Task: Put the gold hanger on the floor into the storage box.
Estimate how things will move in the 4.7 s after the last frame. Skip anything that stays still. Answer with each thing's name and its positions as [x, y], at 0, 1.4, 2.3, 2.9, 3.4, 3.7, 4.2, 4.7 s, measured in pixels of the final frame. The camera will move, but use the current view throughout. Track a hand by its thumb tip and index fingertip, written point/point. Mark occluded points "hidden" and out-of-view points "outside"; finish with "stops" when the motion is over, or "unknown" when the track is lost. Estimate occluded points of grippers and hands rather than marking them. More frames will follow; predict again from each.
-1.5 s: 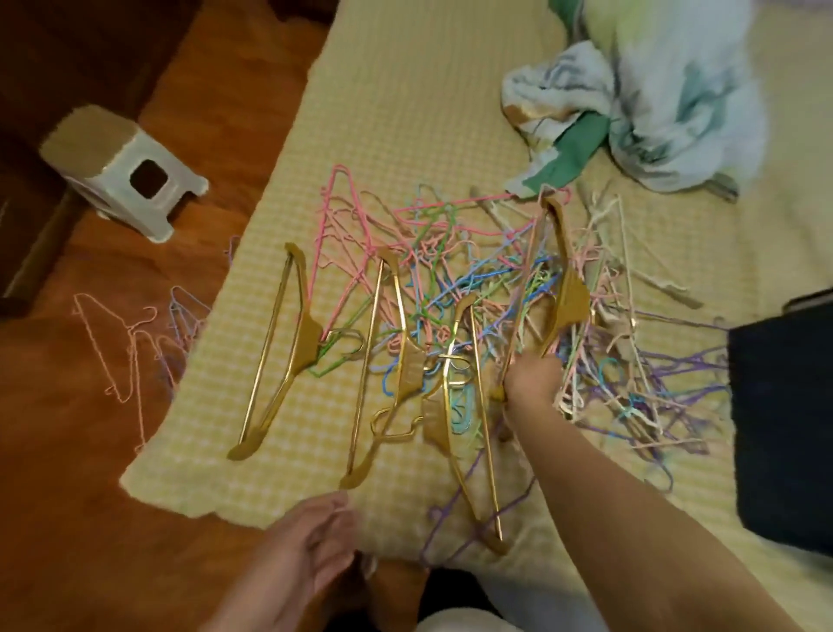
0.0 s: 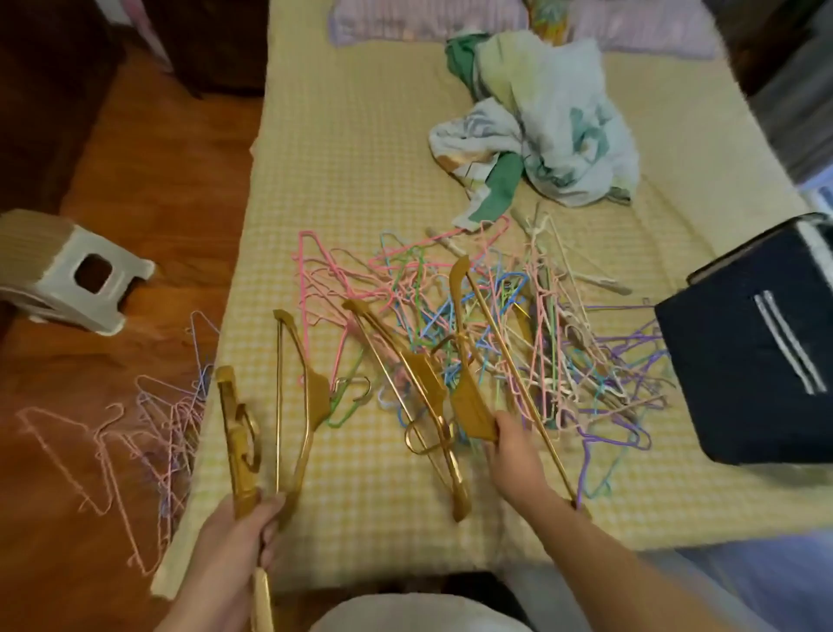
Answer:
gold hanger: [246, 482] [361, 452] [184, 491] [222, 459] [218, 437] [215, 439] [192, 514] [179, 541]
gold hanger: [482, 397] [384, 442] [180, 480] [229, 453] [215, 426] [218, 431] [213, 504] [197, 527]
left hand: [286, 500]/[271, 504] [377, 422]/[400, 402] [217, 529]/[209, 523] [253, 444]/[261, 465] [258, 447]/[246, 456] [261, 436]/[253, 461] [240, 516]/[229, 514] [226, 522]/[217, 529]
right hand: [487, 443]/[481, 431] [361, 422]/[360, 377] [143, 467]/[182, 501] [203, 393]/[211, 443] [202, 397]/[230, 429] [198, 409]/[233, 445] [292, 435]/[292, 443] [348, 371]/[352, 374]

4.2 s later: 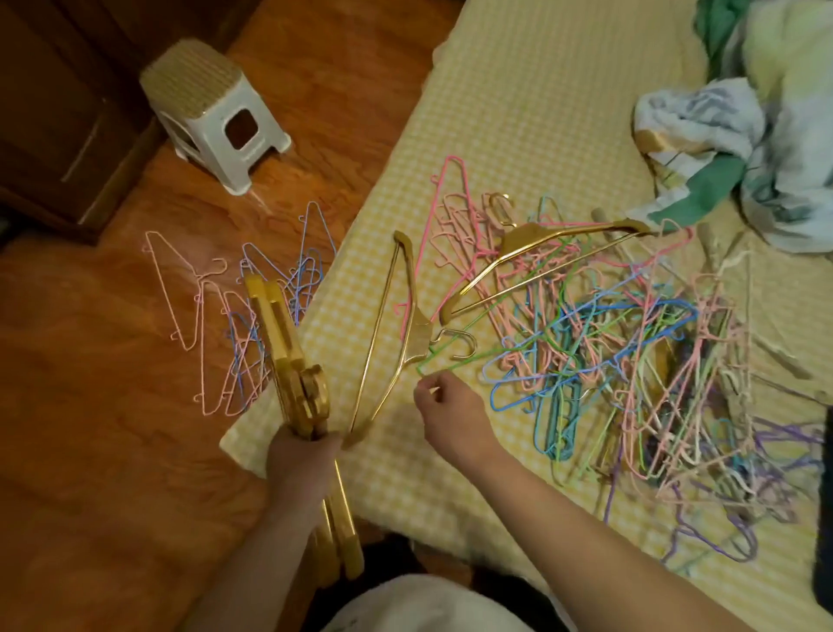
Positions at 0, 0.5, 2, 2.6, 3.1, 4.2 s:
gold hanger: [294, 410] [272, 426] [373, 408] [304, 404] [349, 389] outside
gold hanger: [314, 410] [289, 420] [391, 408] [320, 394] [370, 379] outside
gold hanger: [406, 336] [404, 335] [413, 381] [334, 398] [384, 385] outside
gold hanger: [531, 248] [531, 248] [531, 248] [529, 245] [578, 298] outside
left hand: [342, 438]/[334, 432] [320, 432]/[311, 434] [420, 402]/[417, 383] [346, 402]/[342, 383] [387, 401]/[391, 390] outside
right hand: [418, 384]/[414, 392] [466, 331]/[468, 336] [409, 262]/[407, 294] [472, 275]/[476, 268] [549, 319]/[582, 291] outside

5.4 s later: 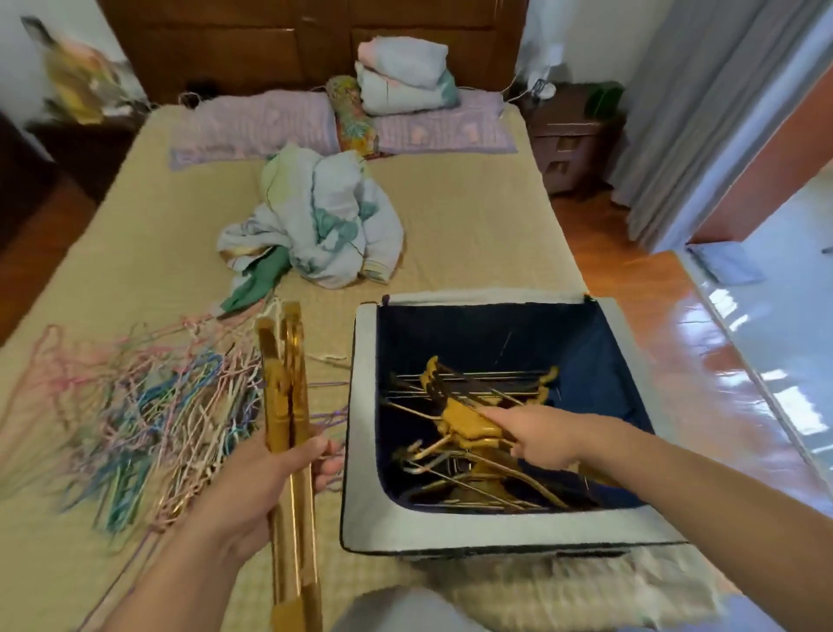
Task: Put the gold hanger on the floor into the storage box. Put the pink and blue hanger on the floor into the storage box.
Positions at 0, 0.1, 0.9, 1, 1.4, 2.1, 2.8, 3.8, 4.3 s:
gold hanger: [277, 450] [293, 473] [356, 485] [381, 476] [476, 447] [481, 485] [462, 498] hidden hidden
gold hanger: [299, 443] [314, 464] [378, 471] [404, 463] [504, 428] [486, 481] [469, 497] hidden hidden
gold hanger: [469, 417] [456, 427] [476, 404] [477, 398] [477, 398] [477, 398] [477, 398] hidden hidden
left hand: [330, 444]/[331, 440] [344, 466]/[343, 461] [409, 483]/[393, 471] [430, 480]/[416, 465] [508, 455]/[487, 434] [350, 581]/[349, 563] outside outside outside
right hand: [512, 448]/[475, 401] [513, 448]/[465, 405] [484, 406]/[468, 372] [488, 398]/[475, 345] [517, 409]/[498, 383] [525, 513]/[525, 497] [303, 476]/[307, 491] outside outside

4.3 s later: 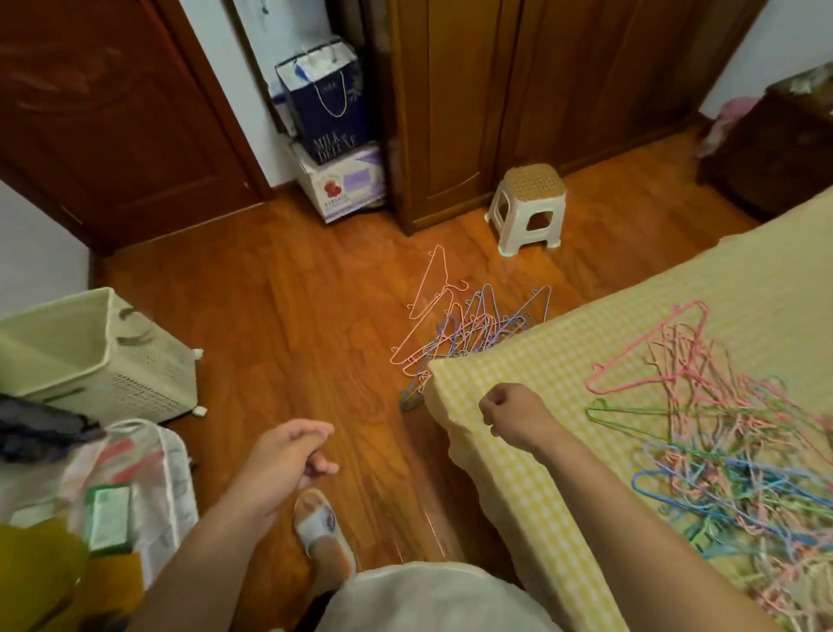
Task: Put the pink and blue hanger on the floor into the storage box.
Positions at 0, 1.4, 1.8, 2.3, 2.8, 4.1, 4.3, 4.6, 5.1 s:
blue wire hanger: hidden [428, 322] [428, 322] [442, 303] [405, 248] [400, 243] [403, 244] [406, 246] [407, 255]
pink wire hanger: [432, 280] [432, 280] [432, 280] [432, 280] [432, 280] [435, 272] [443, 250] [419, 257] [415, 272]
left hand: [321, 437]/[335, 435] [382, 290]/[384, 291] [421, 292]/[426, 293] [426, 295]/[420, 294] [422, 245]/[420, 247] [415, 232]/[415, 233] [416, 231]/[419, 231] [423, 227]/[426, 231] [421, 247]/[427, 252]
right hand: [488, 405]/[483, 416] [409, 349]/[409, 357] [445, 370]/[449, 374] [445, 312]/[444, 317] [421, 264]/[417, 270] [417, 275]/[418, 275] [414, 263]/[418, 261] [400, 265]/[403, 261] [452, 351]/[459, 358]

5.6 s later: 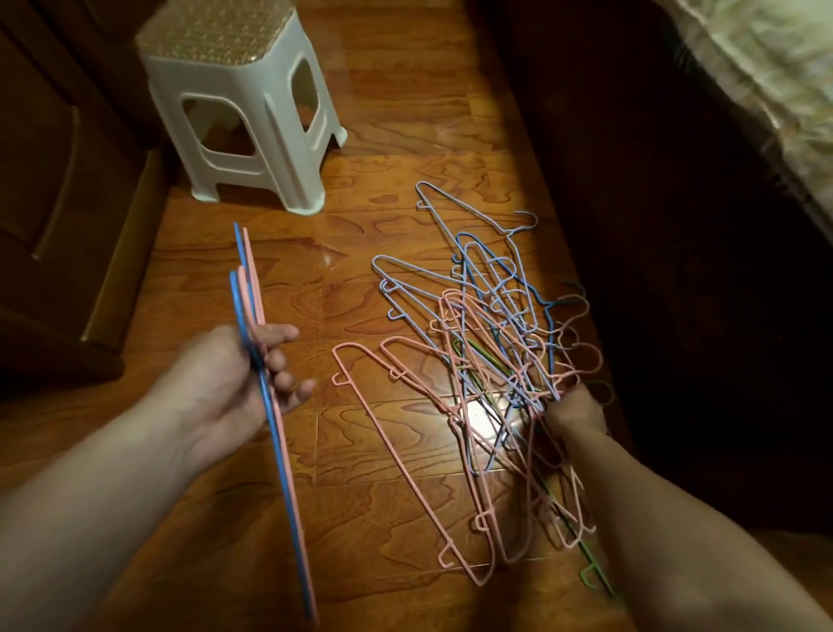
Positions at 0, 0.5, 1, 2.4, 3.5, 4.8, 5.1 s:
blue wire hanger: [271, 410] [259, 406] [256, 411] [194, 371] [203, 398] [174, 389] [210, 389]
pink wire hanger: [280, 410] [276, 403] [272, 407] [267, 362] [248, 392] [237, 378] [270, 375]
pink wire hanger: [514, 397] [506, 400] [504, 420] [250, 333] [238, 395] [217, 384] [251, 383]
light blue wire hanger: [456, 345] [456, 345] [456, 345] [456, 345] [446, 349] [392, 374] [480, 422]
light blue wire hanger: [479, 250] [479, 250] [479, 250] [479, 250] [479, 250] [479, 250] [415, 481]
left hand: [288, 336]/[303, 330] [286, 322]/[301, 321] [283, 326]/[300, 325] [225, 296]/[246, 288] [240, 315]/[252, 315] [228, 296]/[233, 297] [259, 291]/[268, 295]
right hand: [548, 410]/[565, 401] [534, 433]/[536, 429] [562, 461]/[567, 458] [316, 374]/[302, 378] [504, 378]/[504, 385] [492, 425]/[479, 442] [584, 482]/[566, 500]

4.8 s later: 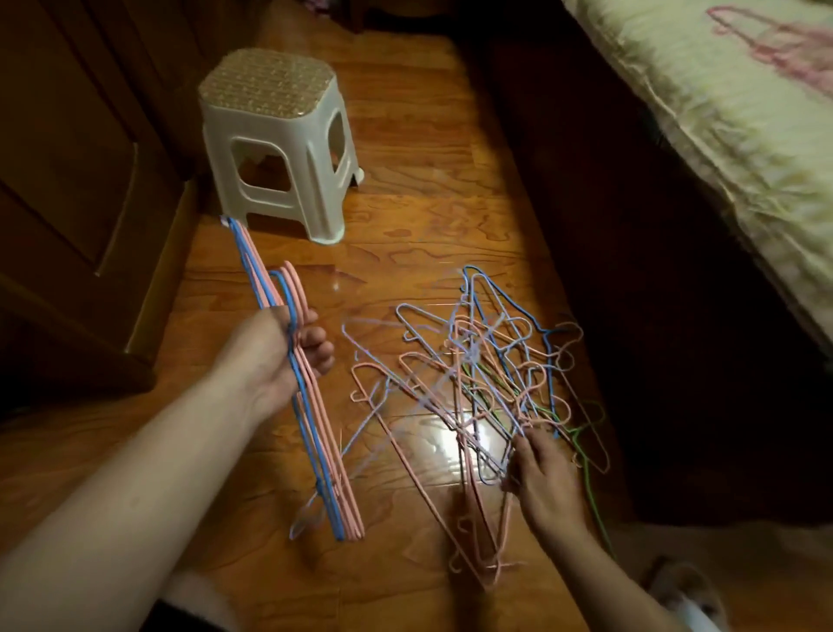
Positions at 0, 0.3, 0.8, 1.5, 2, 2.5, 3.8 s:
blue wire hanger: [297, 384] [324, 383] [325, 381] [288, 389] [263, 380] [313, 375] [234, 401]
pink wire hanger: [307, 384] [334, 383] [336, 381] [296, 390] [273, 380] [324, 371] [244, 399]
pink wire hanger: [315, 384] [342, 384] [343, 381] [304, 390] [280, 379] [332, 368] [253, 398]
light blue wire hanger: [436, 384] [509, 426] [496, 343] [555, 354] [423, 291] [342, 367] [264, 396]
light blue wire hanger: [371, 437] [434, 491] [425, 429] [352, 479] [352, 479] [352, 479] [341, 406]
left hand: [308, 314]/[316, 315] [333, 311]/[344, 315] [335, 311]/[349, 315] [288, 315]/[298, 311] [255, 312]/[266, 310] [272, 312]/[306, 303] [241, 329]/[255, 334]
right hand: [514, 431]/[505, 446] [592, 481]/[577, 497] [587, 317]/[581, 329] [620, 320]/[615, 336] [514, 310]/[498, 323] [428, 450]/[403, 451] [412, 439]/[419, 442]

